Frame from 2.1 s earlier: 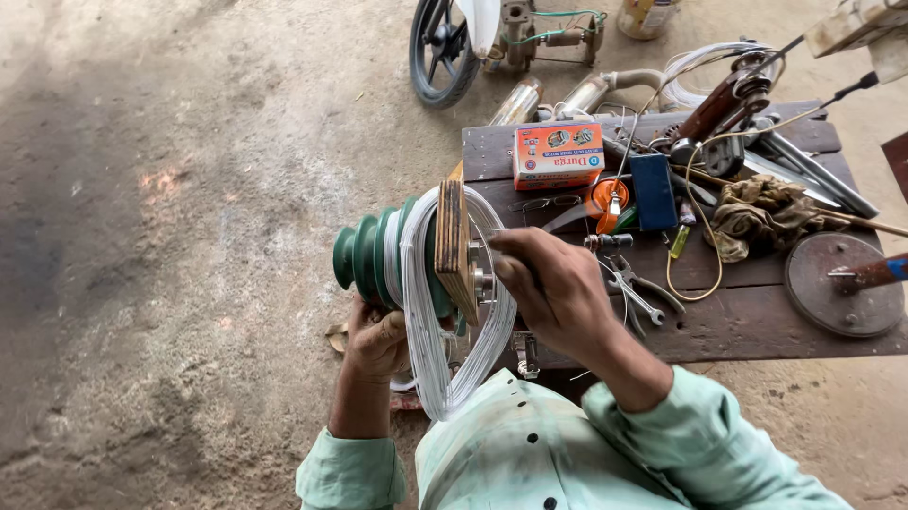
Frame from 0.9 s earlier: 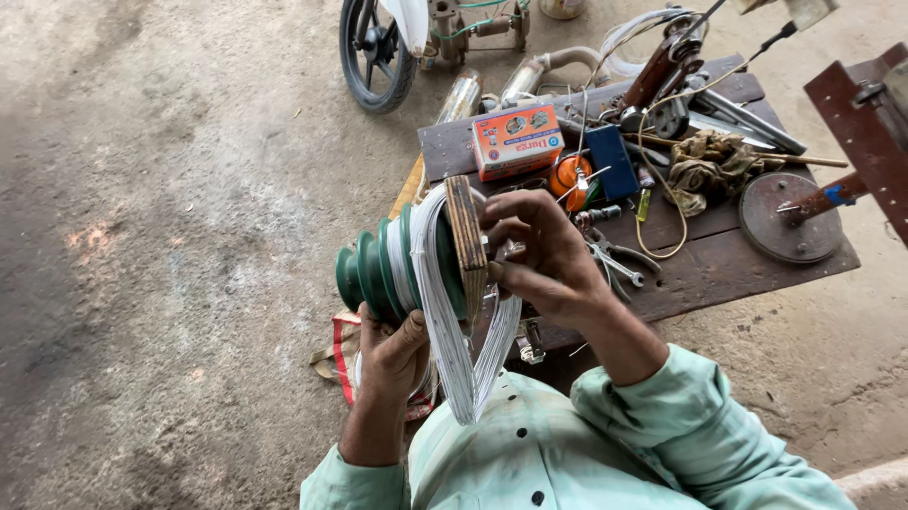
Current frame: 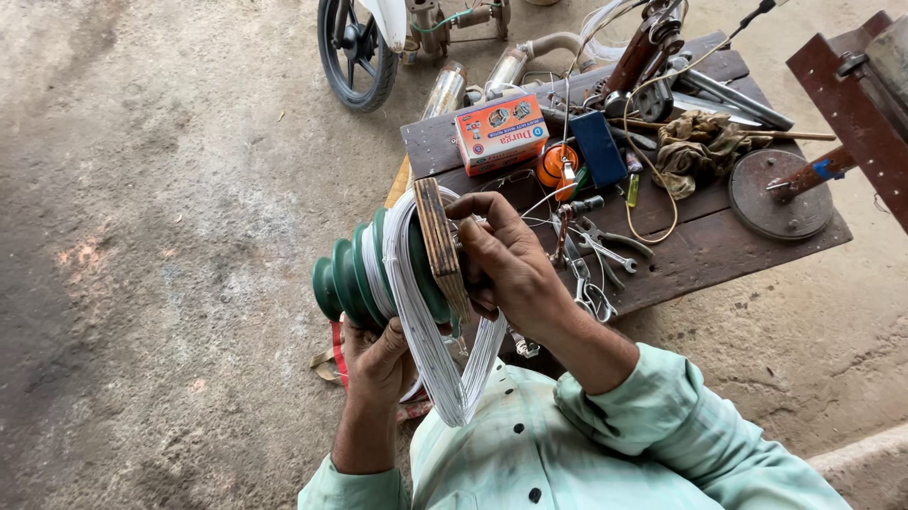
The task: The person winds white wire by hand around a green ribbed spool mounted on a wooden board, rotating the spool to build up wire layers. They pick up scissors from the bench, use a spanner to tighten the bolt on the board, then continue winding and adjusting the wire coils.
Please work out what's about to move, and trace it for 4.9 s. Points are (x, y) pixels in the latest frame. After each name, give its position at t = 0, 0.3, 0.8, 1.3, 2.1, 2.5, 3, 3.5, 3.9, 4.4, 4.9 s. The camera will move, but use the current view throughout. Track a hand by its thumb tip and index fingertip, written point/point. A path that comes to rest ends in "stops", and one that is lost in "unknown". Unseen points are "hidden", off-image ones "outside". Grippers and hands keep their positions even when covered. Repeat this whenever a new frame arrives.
green ribbed spool: (357, 276) (358, 275) (352, 276) (348, 270) (343, 282) (340, 276) (335, 279) (333, 280) (335, 282) (341, 276) (346, 278)
small white wire coils: (375, 272) (372, 274) (366, 274) (360, 266) (352, 274) (350, 267) (343, 266) (341, 264) (339, 263) (337, 262) (343, 269)
small metal nut: (457, 235) (457, 247) (453, 250) (449, 247) hidden hidden hidden hidden hidden (616, 284) (612, 289)
left hand: (399, 324)/(395, 284) (397, 324)/(397, 283) (384, 326)/(379, 280) (370, 312)/(388, 276) (358, 323)/(395, 293) (356, 320)/(378, 283) (340, 315)/(378, 285) (325, 315)/(374, 282) (310, 329)/(377, 300) (335, 323)/(390, 300) (353, 324)/(391, 295)
right hand: (477, 227)/(455, 216) (472, 253)/(458, 235) (463, 271)/(451, 237) (457, 268)/(448, 234) (459, 273)/(447, 242) (455, 269)/(446, 239) (470, 281)/(461, 242) (463, 298)/(466, 262) (618, 247)/(612, 240) (612, 276)/(615, 274) (602, 284)/(607, 275)

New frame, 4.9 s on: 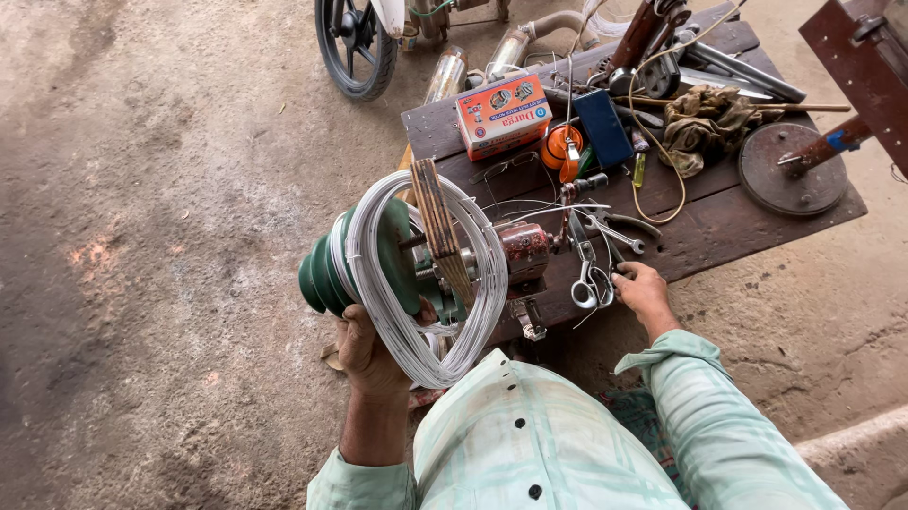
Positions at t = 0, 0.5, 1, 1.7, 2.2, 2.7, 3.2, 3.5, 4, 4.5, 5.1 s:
green ribbed spool: (343, 266) (339, 271) (343, 267) (348, 258) (353, 265) (342, 281) (320, 281) (347, 262) (349, 264) (381, 259) (387, 260)
large white wire coil: (426, 280) (426, 280) (407, 285) (433, 259) (449, 245) (450, 243) (499, 223) (545, 208) (529, 215) (509, 224) (435, 240)
small white wire coils: (340, 258) (341, 263) (355, 260) (375, 267) (378, 283) (369, 298) (346, 280) (373, 274) (373, 274) (406, 261) (399, 257)
left hand: (351, 312)/(389, 282) (356, 312)/(387, 281) (354, 302)/(372, 268) (359, 283)/(382, 257) (353, 284)/(376, 265) (338, 285)/(364, 275) (341, 315)/(350, 290) (365, 296)/(377, 271) (361, 291)/(381, 275) (404, 294)/(431, 278) (412, 353)/(431, 270)
right hand: (607, 267)/(612, 257) (437, 415)/(453, 347) (427, 393)/(426, 356) (450, 361)/(456, 349) (449, 338)/(459, 327) (450, 335)/(460, 325) (492, 347)/(506, 338) (516, 343)/(534, 330) (511, 346)/(526, 331) (498, 341)/(517, 333) (483, 340)/(488, 319)

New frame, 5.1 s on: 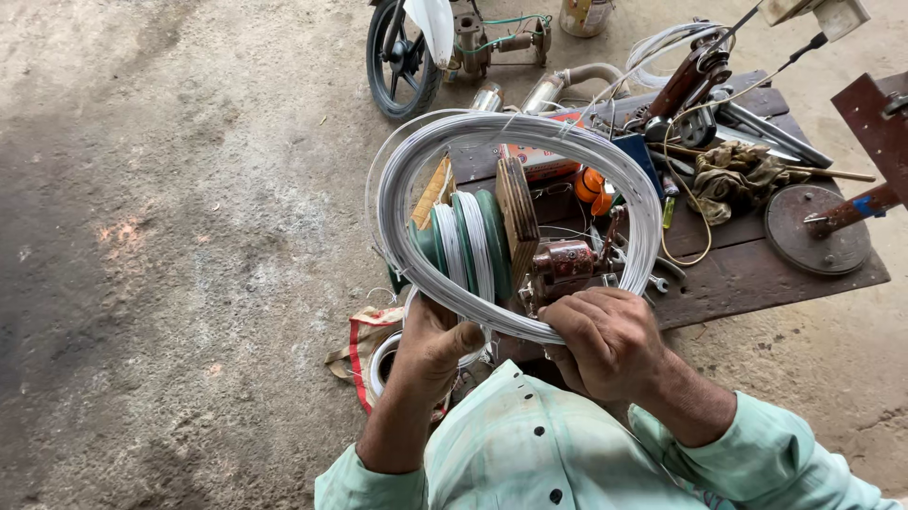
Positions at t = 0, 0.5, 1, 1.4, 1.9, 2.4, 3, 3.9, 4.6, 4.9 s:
green ribbed spool: (454, 248) (447, 248) (440, 254) (398, 261) (394, 266) (389, 266) (400, 265) (420, 263) (371, 268) (373, 266)
large white wire coil: (518, 227) (502, 222) (469, 257) (448, 263) (446, 266) (447, 267) (454, 267) (458, 267) (431, 272) (433, 271)
small white wire coils: (465, 246) (458, 245) (454, 252) (415, 258) (409, 287) (404, 285) (414, 274) (436, 260) (386, 281) (395, 297)
left hand: (476, 332)/(486, 267) (414, 334)/(443, 295) (460, 305)/(452, 267) (416, 298)/(414, 269) (409, 293)/(417, 277) (405, 300)/(416, 279) (418, 310)/(429, 274) (438, 303)/(434, 273) (389, 306)/(394, 280) (392, 297)/(398, 273)
right hand: (537, 332)/(548, 311) (523, 331)/(536, 311) (508, 341)/(516, 306) (582, 334)/(601, 301) (640, 310)/(645, 294) (630, 298)/(632, 286) (647, 274)/(650, 277) (533, 234)/(519, 222) (653, 270)/(659, 264) (640, 315)/(639, 295)

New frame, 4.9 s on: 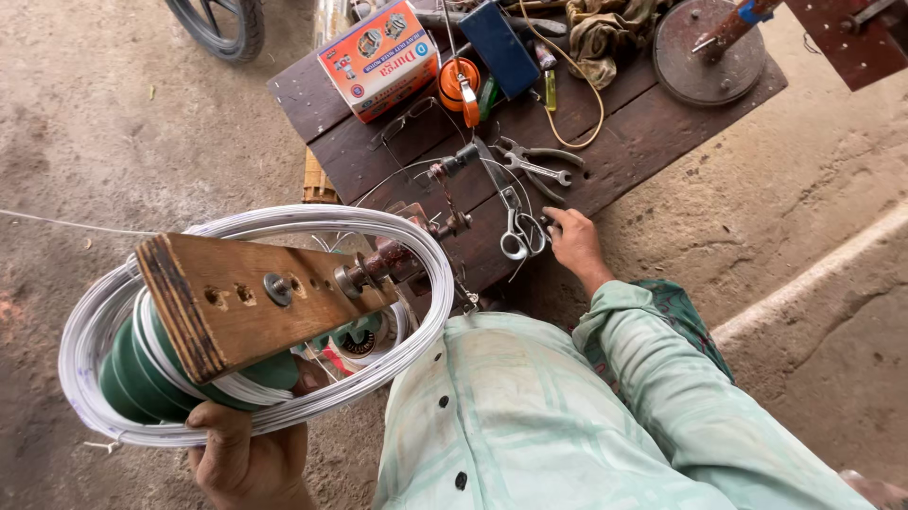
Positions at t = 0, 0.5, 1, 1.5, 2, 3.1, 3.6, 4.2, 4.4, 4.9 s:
green ribbed spool: (159, 368) (194, 350) (215, 335) (223, 330) (219, 334) (217, 337) (217, 332) (190, 349) (175, 359) (174, 362)
large white wire coil: (255, 326) (271, 319) (272, 316) (276, 313) (273, 316) (271, 317) (273, 315) (266, 318) stops
small white wire coils: (213, 385) (219, 335) (238, 320) (246, 314) (242, 320) (241, 321) (242, 319) (216, 330) (204, 351) (200, 358)
small metal nut: hidden (568, 177) (297, 283) (299, 280) (309, 267) (304, 280) (315, 266) (284, 293) stops
left hand: (194, 404)/(216, 343) (241, 400)/(264, 357) (253, 376)/(243, 322) (261, 370)/(249, 321) (257, 374)/(245, 323) (256, 372)/(244, 326) (259, 373)/(247, 325) (238, 391)/(215, 336) (221, 405)/(222, 334) (219, 407)/(243, 343)
right hand: (548, 225)/(541, 204) (563, 170)/(566, 163) (313, 293)/(287, 262) (321, 283)/(290, 258) (295, 253)/(346, 255) (343, 304)/(290, 286) (310, 265)/(341, 285) (356, 247)/(360, 241) (537, 122)/(546, 125) (535, 181)/(544, 158)

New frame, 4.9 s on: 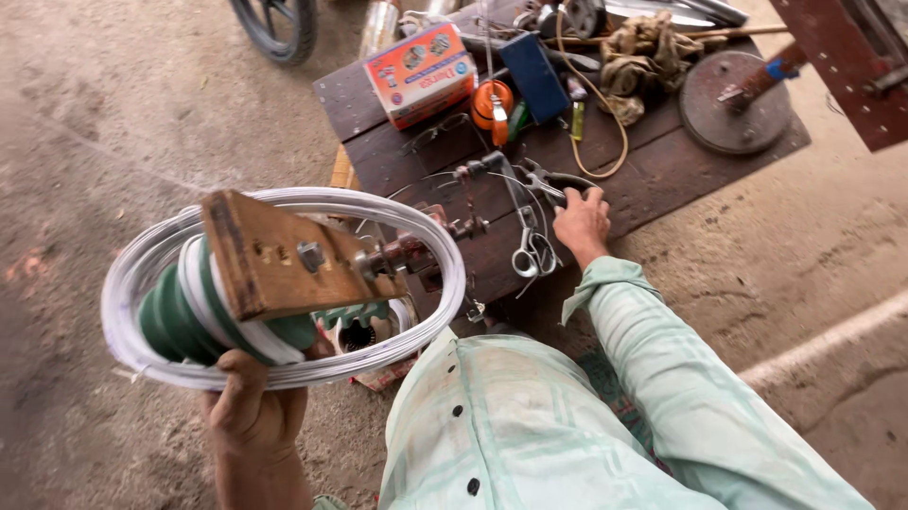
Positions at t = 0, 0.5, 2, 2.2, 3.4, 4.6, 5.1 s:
green ribbed spool: (199, 312) (197, 311) (172, 322) (161, 320) (216, 307) (225, 307) (225, 307)
large white wire coil: (284, 290) (299, 283) (293, 283) (290, 285) (306, 277) (296, 282) (241, 277)
small white wire coils: (221, 312) (262, 286) (276, 274) (276, 272) (276, 271) (353, 257) (315, 255)
steel spanner: (550, 190) (565, 167) (254, 217) (319, 166) (543, 213) (547, 244) (547, 244)
left hand: (231, 359)/(261, 306) (274, 348)/(258, 292) (328, 339)/(317, 300) (324, 339)/(320, 300) (306, 344)/(302, 301) (311, 240)/(325, 227) (261, 226)/(275, 229)
right hand: (553, 203)/(564, 182) (579, 174)/(584, 174) (197, 16)/outside (236, 10)/(232, 19) (550, 214)/(559, 209) (340, 380)/(362, 345) (308, 414)/(337, 364)

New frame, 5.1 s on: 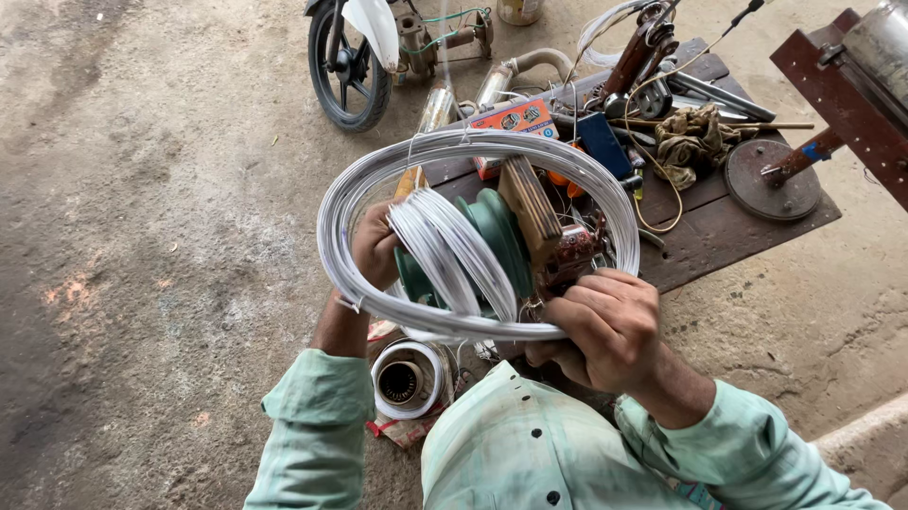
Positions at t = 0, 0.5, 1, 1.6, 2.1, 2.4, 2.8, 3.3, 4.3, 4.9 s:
large white wire coil: (477, 235) (433, 257) (598, 335) (802, 321) (844, 264) (807, 287) (806, 265) outside outside (867, 121)
small white wire coils: (454, 258) (364, 333) (387, 396) (710, 237) (672, 245) (805, 263) (801, 262) outside outside (867, 121)
curved sheet-metal cover: (880, 60) (880, 60) (880, 60) (880, 60) (880, 60) (880, 60) (880, 60) (880, 60) (775, 95) (768, 110)
left hand: (415, 228)/(423, 233) (356, 278)/(363, 281) (531, 294)/(530, 306) (770, 227)/(758, 248) (739, 238)/(707, 214) (853, 214)/(797, 105) outside/(870, 181) outside outside outside
right hand: (519, 356)/(551, 311) (587, 424)/(601, 338) (892, 439)/(803, 412) (841, 473)/outside (858, 387)/(875, 381) (798, 411)/(799, 396) (813, 365)/(810, 326) (741, 327)/(732, 310) outside (879, 158)/(865, 148)

